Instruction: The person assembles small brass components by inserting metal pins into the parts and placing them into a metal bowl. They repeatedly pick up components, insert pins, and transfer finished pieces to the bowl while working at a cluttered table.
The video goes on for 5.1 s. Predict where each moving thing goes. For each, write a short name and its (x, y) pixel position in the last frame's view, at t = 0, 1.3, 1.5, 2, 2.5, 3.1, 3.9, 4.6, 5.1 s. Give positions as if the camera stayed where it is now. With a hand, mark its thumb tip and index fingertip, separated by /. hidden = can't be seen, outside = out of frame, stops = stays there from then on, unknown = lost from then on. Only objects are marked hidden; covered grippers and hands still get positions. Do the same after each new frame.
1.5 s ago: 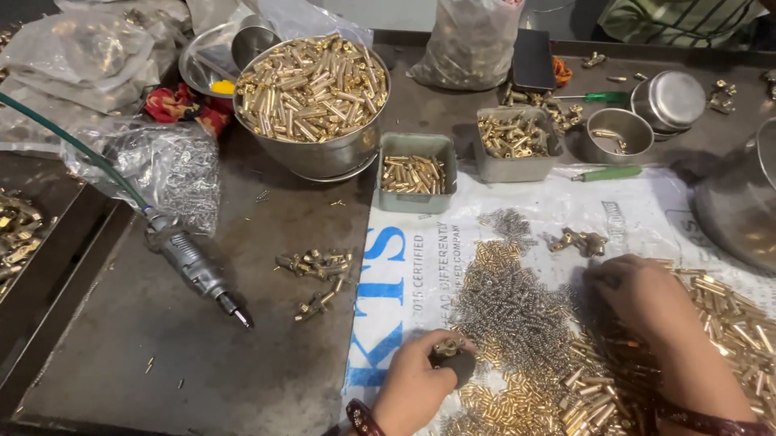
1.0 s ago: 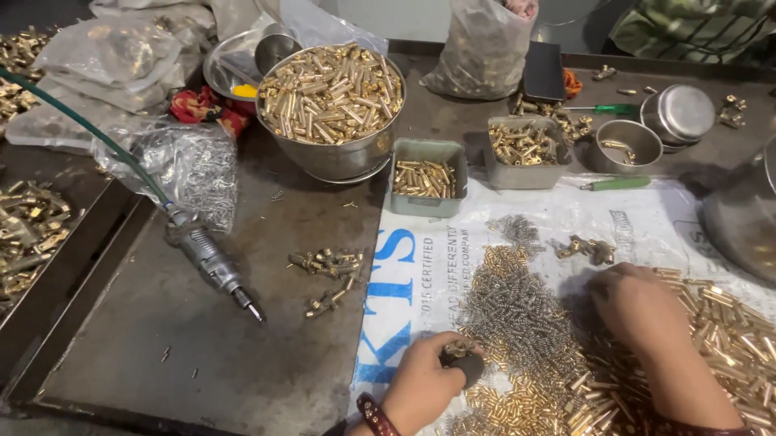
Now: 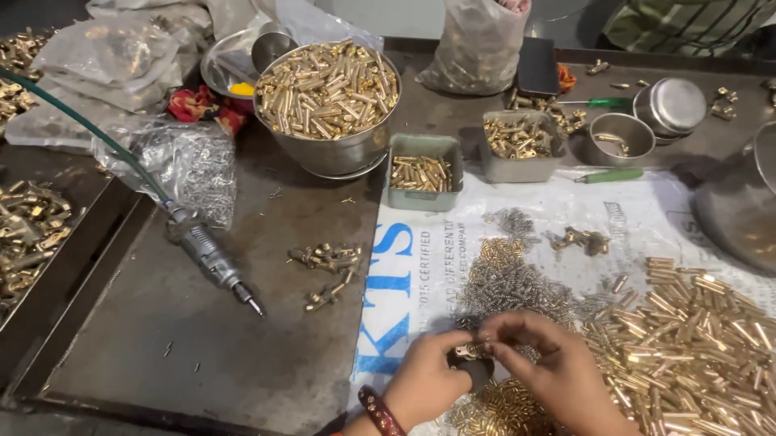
bunch of brass fittings: (470, 350) (442, 331) (458, 344) (467, 368) (469, 365) (453, 342) (455, 344) stops
left hand: (473, 373)/(484, 349) (445, 352)/(464, 328) (462, 363)/(474, 342) (469, 385)/(475, 367) (472, 388)/(484, 367) (467, 362)/(483, 344) (474, 363)/(483, 346) (473, 367)/(486, 349) (471, 368)/(485, 349)
right hand: (496, 349)/(488, 330) (505, 383)/(502, 362) (505, 376)/(511, 362) (490, 381)/(483, 364) (490, 371)/(490, 356) (625, 323)/(624, 309) (599, 325)/(603, 308) (616, 312)/(623, 291) (510, 361)/(502, 340)

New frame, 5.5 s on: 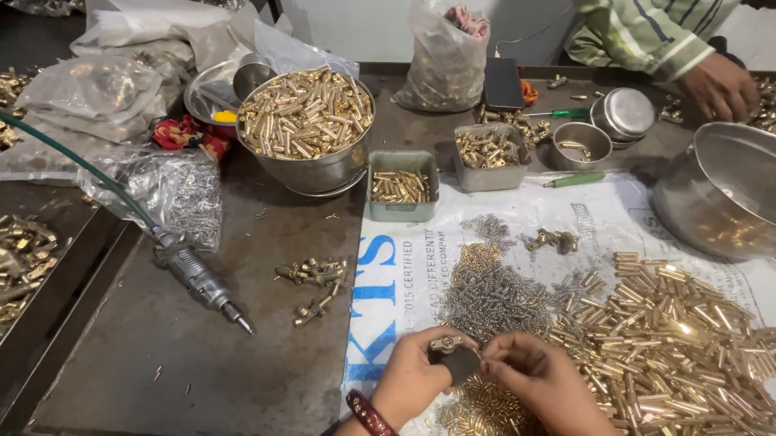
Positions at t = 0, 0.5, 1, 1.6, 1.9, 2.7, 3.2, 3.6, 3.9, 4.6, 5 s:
bunch of brass fittings: (446, 345) (464, 362) (466, 369) (440, 365) (436, 364) (437, 369) (440, 378) (384, 315) hidden hidden hidden
bunch of brass fittings: (553, 241) (553, 241) (553, 241) (553, 241) (553, 241) (553, 241) (553, 241) (553, 241) (542, 244) (478, 288) (431, 320)
left hand: (457, 367)/(474, 344) (465, 386)/(482, 362) (473, 392)/(482, 384) (449, 333)/(463, 354) (437, 333)/(453, 358) (432, 337)/(449, 356) (441, 342)/(454, 350) (377, 291)/(395, 300) (331, 281)/(328, 250) (422, 329)/(431, 311) (446, 327)/(450, 302)
right hand: (494, 368)/(489, 355) (497, 354)/(489, 343) (488, 364)/(484, 352) (504, 364)/(498, 350) (497, 366)/(495, 354) (470, 368)/(464, 353) (462, 372)/(462, 355) (532, 265)/(534, 259) (547, 258)/(542, 225) (538, 251)/(525, 233) (515, 274)/(498, 255)

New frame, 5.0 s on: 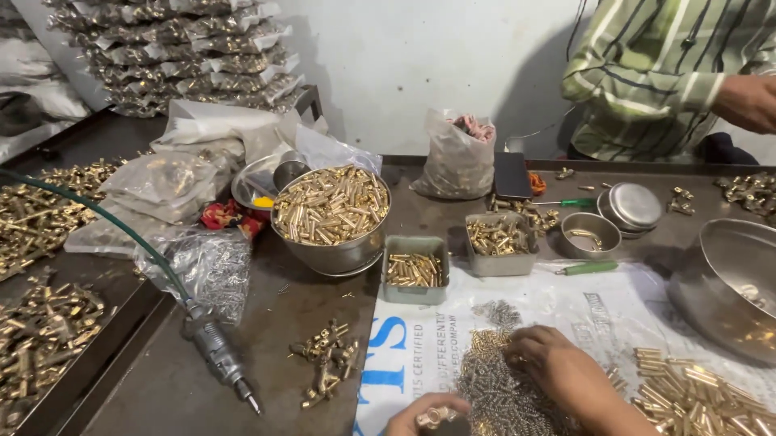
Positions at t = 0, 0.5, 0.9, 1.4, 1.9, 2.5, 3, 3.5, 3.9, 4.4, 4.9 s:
bunch of brass fittings: (434, 418) (452, 399) (462, 418) outside outside outside outside outside outside outside outside
left hand: (451, 426)/(457, 397) (463, 406)/(463, 383) unknown
right hand: (524, 369)/(507, 347) (515, 340)/(518, 331) (542, 335)/(537, 323) outside/(511, 435) outside/(596, 429) outside outside (608, 398)/(606, 383) (585, 411)/(586, 399) outside outside

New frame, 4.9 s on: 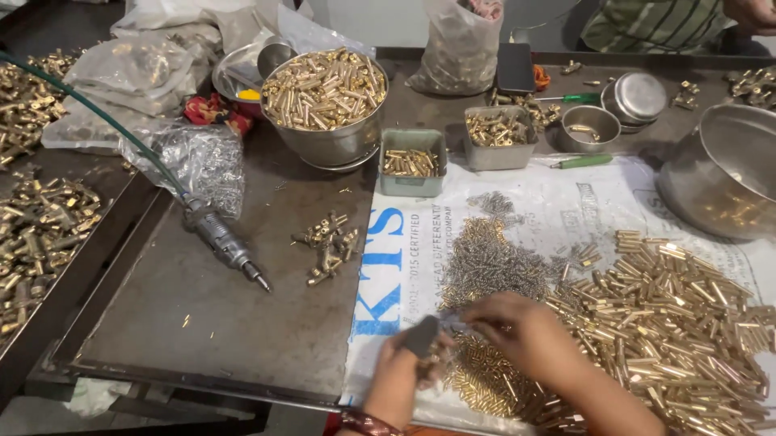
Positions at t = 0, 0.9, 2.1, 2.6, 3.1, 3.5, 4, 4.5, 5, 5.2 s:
bunch of brass fittings: (432, 356) (425, 360) (427, 350) (429, 369) (413, 350) (411, 349) (411, 358) (411, 357) (374, 313) (332, 267)
left hand: (435, 335)/(452, 344) (416, 327)/(431, 341) (405, 311)/(440, 339) (428, 337)/(442, 351) (410, 325)/(427, 323) (405, 323)/(422, 322) (404, 328)/(421, 321) (406, 329)/(422, 321) (356, 295)/(372, 287) (326, 283)/(343, 268)
right hand: (475, 338)/(463, 321) (437, 351)/(441, 339) (453, 348)/(443, 343) (444, 369)/(440, 362) (459, 330)/(460, 321) (447, 334)/(445, 320) (424, 361)/(428, 351) (426, 365)/(432, 355) (479, 347)/(480, 339) (486, 342)/(485, 337)

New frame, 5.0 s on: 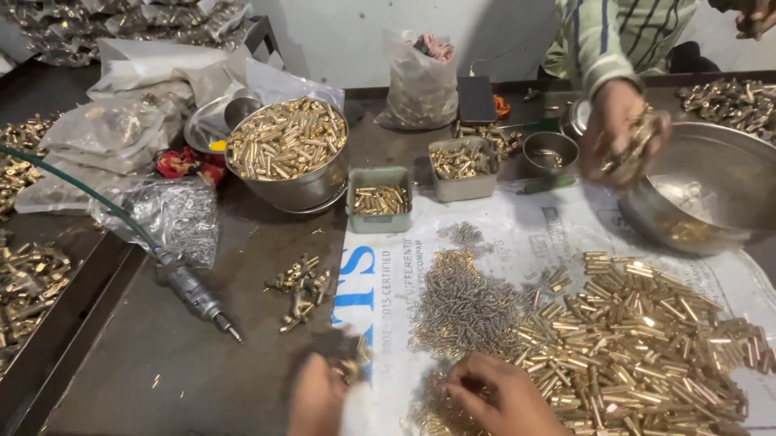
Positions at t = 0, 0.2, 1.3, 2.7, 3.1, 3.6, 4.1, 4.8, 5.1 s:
bunch of brass fittings: (349, 361) (303, 317) hidden hidden hidden hidden hidden hidden hidden
bunch of brass fittings: hidden hidden hidden (412, 397) (405, 390) (429, 401) (439, 406) (406, 386) (418, 386)
left hand: (330, 344)/(346, 333) (297, 335)/(315, 317) (439, 412)/(466, 385) (436, 407)/(441, 375) (424, 397)/(430, 379) (446, 414)/(444, 389) (444, 421)/(448, 381) (433, 393)/(436, 378) (436, 400)/(439, 380)
right hand: (452, 391)/(454, 382) (460, 384)/(459, 378) (661, 338)/(672, 302) (463, 418)/(448, 380) (466, 421)/(457, 397) (471, 390)/(463, 375) (474, 399)/(467, 377) (483, 378)/(475, 357) (459, 373)/(462, 363)

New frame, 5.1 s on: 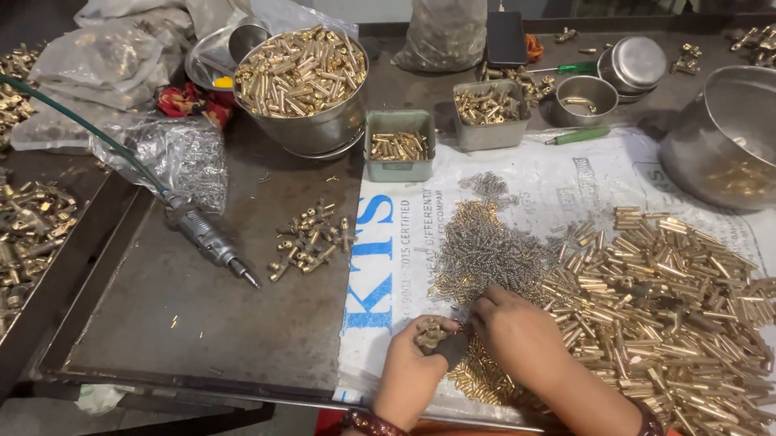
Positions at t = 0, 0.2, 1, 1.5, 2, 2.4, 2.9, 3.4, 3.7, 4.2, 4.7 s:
bunch of brass fittings: (433, 334) (433, 334) (439, 350) (440, 355) (448, 342) (444, 339) (447, 339) (458, 353) (460, 358) (440, 351) (425, 348)
left hand: (450, 348)/(454, 329) (448, 355)/(454, 330) (462, 360)/(469, 339) (463, 366)/(472, 335) (470, 362)/(464, 334) (458, 359)/(466, 336) (460, 358)/(468, 336) (474, 371)/(485, 352) (478, 379)/(489, 360) (447, 335)/(461, 351) (419, 312)/(443, 341)
right hand: (475, 323)/(478, 313) (479, 324)/(481, 315) (462, 350)/(454, 336) (455, 360)/(458, 354) (562, 284)/(560, 268) (559, 287)/(561, 270) (495, 342)/(475, 328) (497, 330)/(486, 319) (475, 345)/(468, 334) (497, 315)/(492, 304) (473, 330)/(470, 322)

